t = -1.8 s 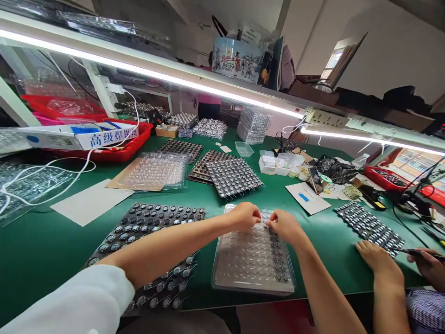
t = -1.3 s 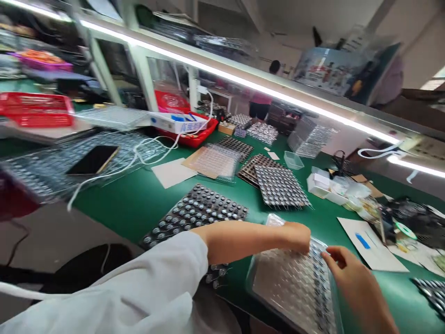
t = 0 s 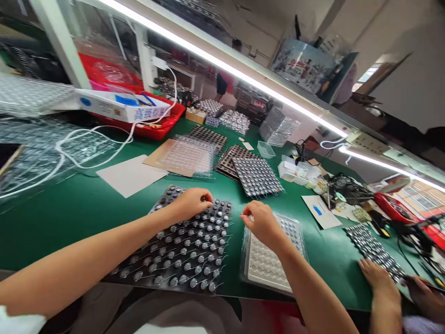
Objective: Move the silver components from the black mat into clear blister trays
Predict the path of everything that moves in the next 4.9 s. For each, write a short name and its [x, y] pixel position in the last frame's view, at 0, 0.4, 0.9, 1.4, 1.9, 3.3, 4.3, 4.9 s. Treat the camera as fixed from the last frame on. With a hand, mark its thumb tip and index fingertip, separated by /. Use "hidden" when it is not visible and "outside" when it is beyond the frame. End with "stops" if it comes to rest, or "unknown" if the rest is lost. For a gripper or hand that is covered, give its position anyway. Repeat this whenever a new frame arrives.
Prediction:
small round silver component: [242, 216] [291, 237] [299, 237] hidden hidden hidden hidden hidden
small round silver component: [212, 202] [267, 224] [286, 238] hidden hidden hidden hidden hidden
small round silver component: hidden hidden hidden hidden [225, 215] [227, 214] [303, 240] [297, 244]
small round silver component: hidden hidden hidden hidden [219, 212] [224, 212] [236, 212] [289, 241]
left hand: [211, 203]/[211, 204] [266, 226]/[266, 226] [286, 238]/[283, 236] [238, 205]/[239, 204] [219, 215]/[219, 212] [221, 213]/[219, 212] [236, 212]/[236, 212] [287, 243]/[288, 243]
right hand: [244, 215]/[246, 216] [294, 237]/[294, 243] [302, 235]/[301, 237] [277, 230]/[274, 229] [227, 218]/[229, 219] [230, 218]/[229, 219] [307, 243]/[302, 242] [299, 242]/[300, 244]

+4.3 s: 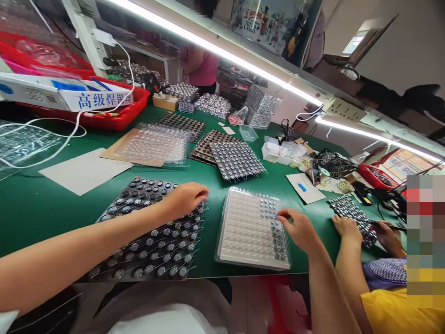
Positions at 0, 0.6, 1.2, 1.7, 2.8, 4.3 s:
small round silver component: [207, 196] [266, 218] hidden hidden hidden hidden
small round silver component: hidden hidden hidden hidden [134, 203] [269, 226]
small round silver component: hidden hidden hidden [123, 196] [112, 189] [264, 222]
left hand: [206, 196]/[208, 196] [263, 220]/[264, 220] [254, 219]/[253, 207] [119, 198]/[125, 195] [111, 190]/[113, 191] [263, 225]/[263, 223]
right hand: [281, 217]/[277, 217] [275, 218]/[277, 220] [265, 206]/[268, 204] [162, 200]/[161, 200] [132, 201]/[137, 201] [272, 224]/[271, 227]

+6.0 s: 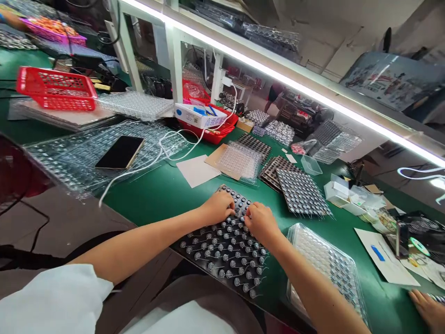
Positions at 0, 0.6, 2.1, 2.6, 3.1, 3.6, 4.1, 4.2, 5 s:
small round silver component: [245, 218] [354, 302] hidden hidden hidden hidden hidden hidden hidden
small round silver component: [234, 212] [307, 253] hidden hidden hidden hidden hidden hidden hidden
small round silver component: hidden hidden [241, 218] [243, 221] [350, 286] [345, 307] hidden hidden hidden
small round silver component: hidden hidden [221, 205] [221, 204] [244, 208] [338, 290] hidden hidden hidden
left hand: [233, 210]/[231, 210] [309, 255]/[305, 255] [221, 206]/[222, 204] [221, 205]/[220, 205] [245, 208]/[240, 205] [337, 292]/[335, 293] [344, 314]/[336, 298] [344, 315]/[337, 295] [249, 223]/[248, 221]
right hand: [247, 215]/[246, 216] [360, 303]/[360, 310] [243, 218]/[244, 219] [244, 218]/[245, 220] [355, 286]/[354, 290] [349, 306]/[352, 313] [367, 306]/[365, 306] [361, 298]/[360, 297] [256, 226]/[258, 226]

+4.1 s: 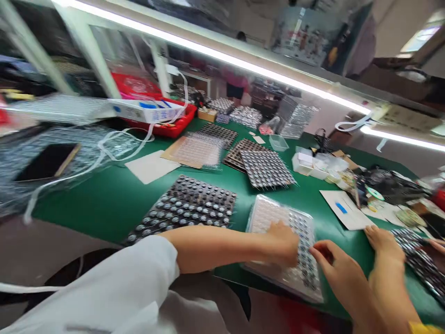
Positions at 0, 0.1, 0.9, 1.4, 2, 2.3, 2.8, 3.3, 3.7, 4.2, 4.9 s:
small round silver component: hidden hidden [212, 206] [234, 209] [302, 267] [307, 268] hidden hidden hidden hidden hidden
small round silver component: hidden hidden [208, 202] [208, 205] [274, 245] [296, 264] hidden hidden hidden hidden hidden
small round silver component: hidden hidden hidden hidden hidden hidden hidden [225, 210] [232, 210] [305, 276] hidden
small round silver component: hidden hidden hidden hidden hidden hidden hidden [220, 208] [222, 208] [260, 237] [295, 274]
left hand: [295, 263]/[292, 252] [295, 263]/[292, 249] [206, 205]/[207, 204] [205, 204]/[207, 204] [271, 246]/[271, 246] [295, 263]/[291, 262] [255, 239]/[258, 230] [219, 212]/[221, 208] [222, 212]/[220, 210] [258, 237]/[259, 238] [296, 278]/[295, 267]
right hand: [313, 250]/[314, 251] [308, 245]/[310, 245] [214, 206]/[217, 207] [235, 208]/[238, 212] [306, 265]/[306, 272] [310, 263]/[310, 264] [287, 237]/[288, 234] [227, 212]/[228, 212] [234, 210]/[236, 212] [310, 275]/[308, 281] [318, 270]/[319, 266]

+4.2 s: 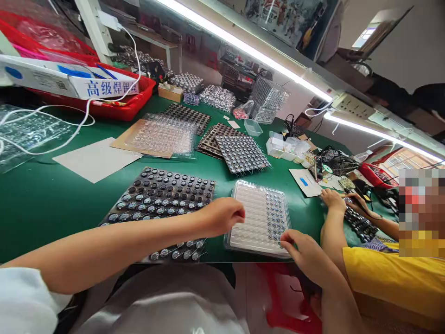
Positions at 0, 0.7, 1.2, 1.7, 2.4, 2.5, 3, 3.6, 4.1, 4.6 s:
small round silver component: [243, 219] [273, 244] hidden hidden hidden hidden hidden hidden hidden hidden
small round silver component: hidden hidden hidden [141, 202] [161, 212] [201, 213] [265, 191] hidden hidden hidden
small round silver component: hidden hidden hidden [131, 197] [127, 197] [129, 196] [145, 178] [260, 189] hidden hidden
left hand: [241, 220]/[242, 221] [275, 246]/[273, 238] [131, 189]/[137, 190] [131, 199]/[134, 196] [128, 196]/[123, 198] [132, 196]/[124, 199] [146, 177]/[140, 180] [259, 191]/[258, 190] [258, 187]/[256, 177] [140, 188]/[143, 186]
right hand: [285, 241]/[284, 246] [292, 236]/[291, 232] [204, 234]/[203, 230] [141, 200]/[148, 200] [163, 209]/[167, 210] [204, 212]/[205, 215] [266, 191]/[266, 195] [279, 200]/[279, 198] [275, 203]/[277, 200] [179, 191]/[178, 193]

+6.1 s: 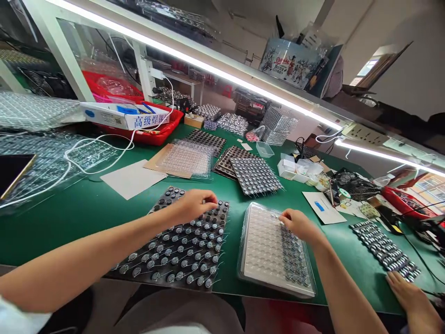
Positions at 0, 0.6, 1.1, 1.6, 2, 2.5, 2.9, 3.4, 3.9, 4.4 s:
small round silver component: [216, 204] [273, 219] hidden hidden hidden hidden hidden hidden hidden hidden
small round silver component: hidden hidden hidden [197, 224] [208, 222] [289, 228] [278, 225] hidden hidden hidden
small round silver component: hidden hidden hidden [192, 223] [194, 222] [233, 210] [274, 219] hidden hidden hidden
left hand: [218, 205]/[216, 207] [274, 219]/[270, 216] [240, 205]/[242, 199] [193, 226]/[194, 221] [192, 224]/[192, 223] [232, 212]/[233, 211] [273, 221]/[273, 221] [275, 228]/[274, 220] [181, 211]/[183, 210] [184, 223]/[185, 222]
right hand: [281, 217]/[282, 222] [289, 219]/[290, 221] [267, 222]/[267, 222] [197, 224]/[199, 224] [209, 221]/[212, 222] [289, 227]/[289, 230] [280, 225]/[282, 229] [288, 222]/[289, 223] [232, 225]/[229, 225] [207, 225]/[209, 225]

